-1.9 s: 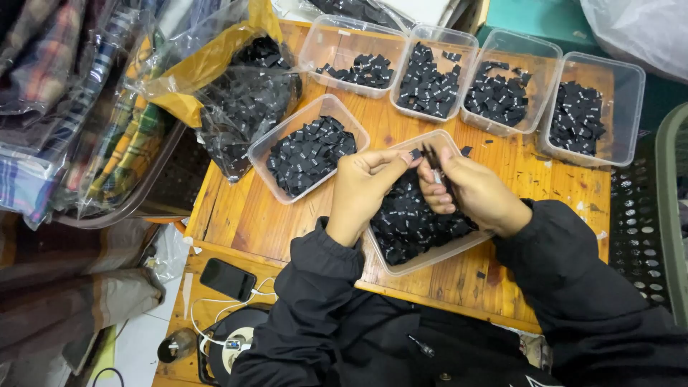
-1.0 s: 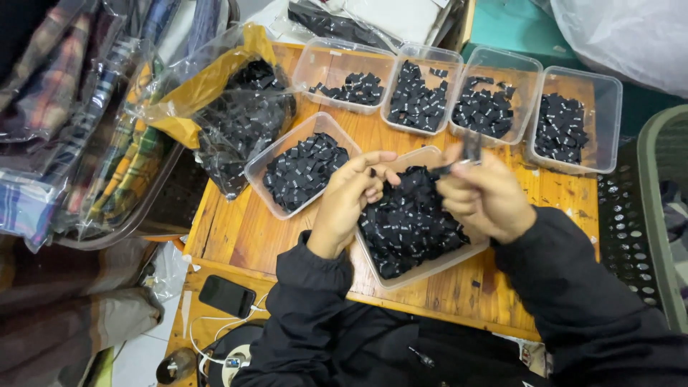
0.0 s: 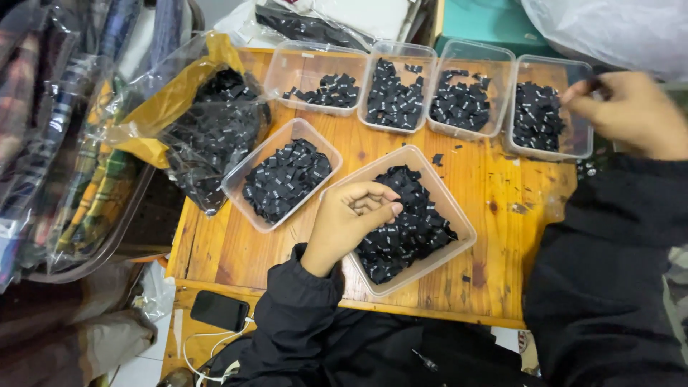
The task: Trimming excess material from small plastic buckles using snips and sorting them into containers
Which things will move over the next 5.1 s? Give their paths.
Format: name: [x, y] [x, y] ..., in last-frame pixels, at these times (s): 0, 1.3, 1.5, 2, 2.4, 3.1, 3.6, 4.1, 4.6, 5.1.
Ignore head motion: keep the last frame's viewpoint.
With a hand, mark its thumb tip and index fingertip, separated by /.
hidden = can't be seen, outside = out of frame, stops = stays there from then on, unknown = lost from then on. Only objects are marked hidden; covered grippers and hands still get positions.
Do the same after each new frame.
black thread snips: [598, 89] [332, 131] [334, 124] [414, 160] [417, 162] [396, 182] stops
left hand: [400, 207]/[399, 203] [398, 225]/[408, 216] [397, 214]/[402, 205] [378, 196]/[379, 172] [392, 196]/[385, 176] [381, 183]/[384, 177] stops
right hand: [560, 98]/[566, 109] [327, 148]/[326, 152] [324, 138]/[317, 139] [385, 180]/[382, 177] [389, 180]/[388, 178] [394, 168]/[399, 200] [393, 166]/[404, 196] stops

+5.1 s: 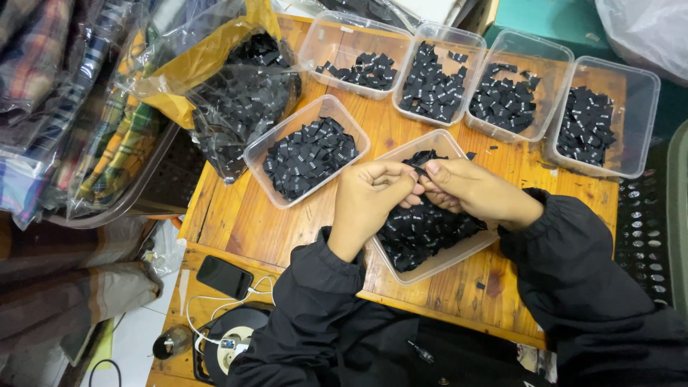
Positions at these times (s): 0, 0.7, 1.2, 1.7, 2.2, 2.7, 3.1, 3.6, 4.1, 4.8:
black thread snips: [426, 175] [462, 153] [454, 170] [429, 178] stops
left hand: [415, 178]/[420, 170] [404, 165]/[410, 174] [412, 166]/[419, 162] [408, 168]/[415, 164] [418, 176]/[422, 175] stops
right hand: [425, 160]/[440, 193] [430, 156]/[429, 149] [420, 181]/[421, 176] [432, 164]/[422, 196] [428, 161]/[435, 195] stops

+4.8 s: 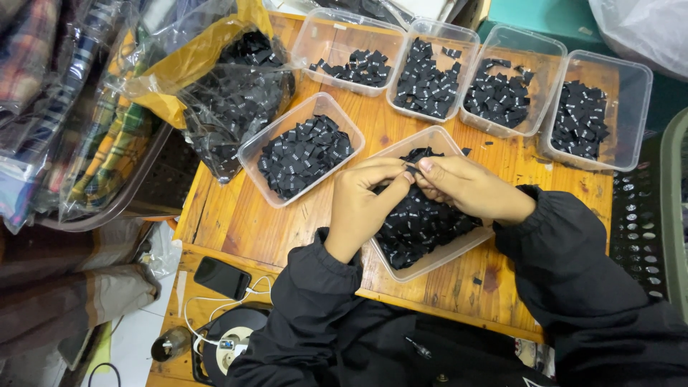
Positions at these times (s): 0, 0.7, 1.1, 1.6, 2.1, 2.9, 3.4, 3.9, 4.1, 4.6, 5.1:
black thread snips: [421, 173] [445, 157] [447, 155] [469, 151] [635, 113] [473, 153] [455, 136] stops
small black tag: [411, 169] [413, 168] [423, 163] hidden hidden hidden hidden hidden hidden hidden hidden
small black tag: hidden hidden hidden hidden hidden [431, 151] [416, 140] [418, 145] [419, 145] [417, 142] [418, 138]
left hand: [413, 173]/[417, 172] [396, 166]/[412, 173] [422, 199]/[415, 191] [412, 214]/[414, 214] [449, 191]/[446, 198] [417, 164]/[429, 161] [407, 150]/[418, 129] [409, 155]/[416, 134] [407, 159]/[414, 142] [403, 144]/[419, 139] [410, 144]/[408, 142]
right hand: [420, 156]/[434, 192] [414, 166]/[411, 165] [422, 164]/[422, 164] [436, 157]/[434, 154] [615, 100]/[605, 105] [448, 153]/[439, 138] [434, 128]/[421, 127] [429, 137]/[426, 140] [430, 132]/[426, 139] [429, 133]/[426, 149] [430, 135]/[430, 149]

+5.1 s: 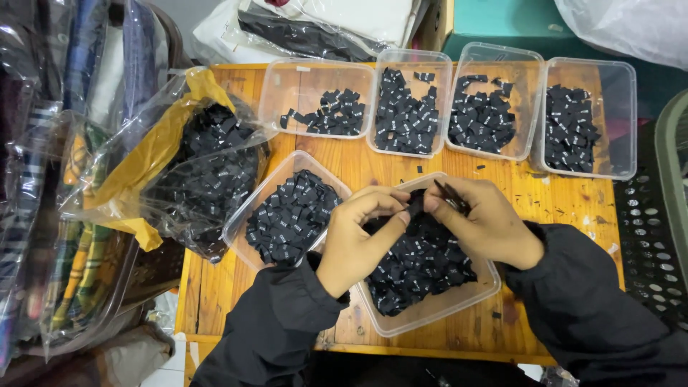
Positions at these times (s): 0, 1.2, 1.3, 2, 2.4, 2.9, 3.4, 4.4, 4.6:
black thread snips: [453, 198] [429, 215] stops
right hand: [427, 197]/[429, 209] [435, 199]/[421, 233] [434, 200]/[422, 233] [433, 200]/[424, 234] [432, 201]/[425, 235] [434, 196]/[426, 230] [431, 200]/[424, 236] stops

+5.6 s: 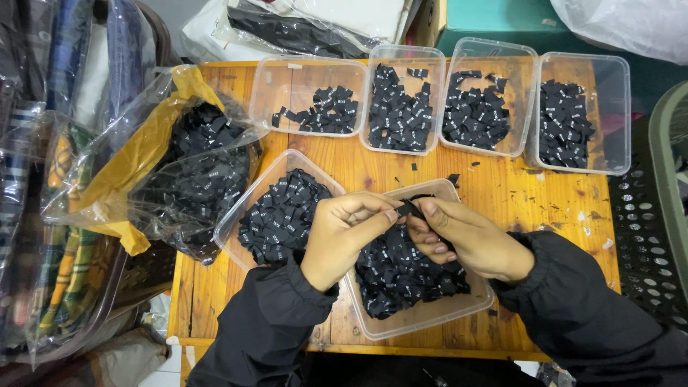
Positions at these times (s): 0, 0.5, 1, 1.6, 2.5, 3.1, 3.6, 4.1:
black thread snips: [423, 216] [423, 213] [448, 198] [450, 199] [444, 204] [446, 200] [441, 204] [432, 207]
left hand: [398, 215]/[397, 213] [396, 214]/[396, 212] [402, 221]/[400, 216] [407, 212]/[404, 203] [410, 232]/[405, 225] [411, 223]/[411, 214] [415, 224]/[414, 217] [410, 219]/[406, 211]
right hand: [426, 199]/[424, 235] [430, 197]/[422, 231] [423, 203]/[419, 204] [422, 206]/[417, 203] [417, 217]/[412, 216] [419, 210]/[415, 211] [415, 211]/[409, 215] [437, 194]/[418, 217]

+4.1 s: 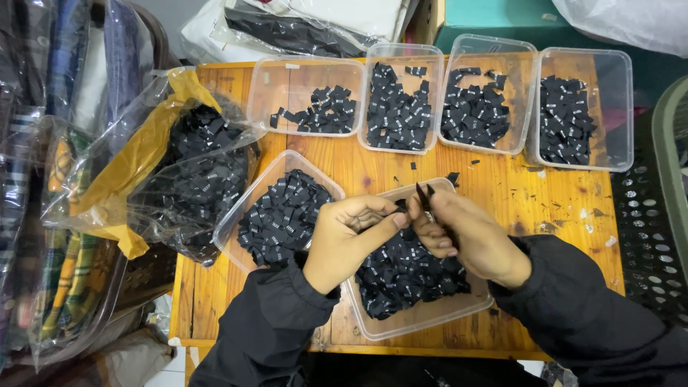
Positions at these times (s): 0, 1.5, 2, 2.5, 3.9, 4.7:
black thread snips: [429, 207] [413, 224] [412, 224] [412, 224] [440, 204] [440, 208]
left hand: [407, 219]/[403, 212] [401, 226]/[400, 222] [402, 227]/[400, 222] [402, 229]/[400, 222] [399, 214]/[405, 209] [405, 228]/[415, 224]
right hand: [434, 194]/[415, 217] [411, 203]/[419, 244] [408, 202]/[419, 244] [407, 204]/[424, 249] [409, 217]/[409, 204] [418, 215]/[410, 216]

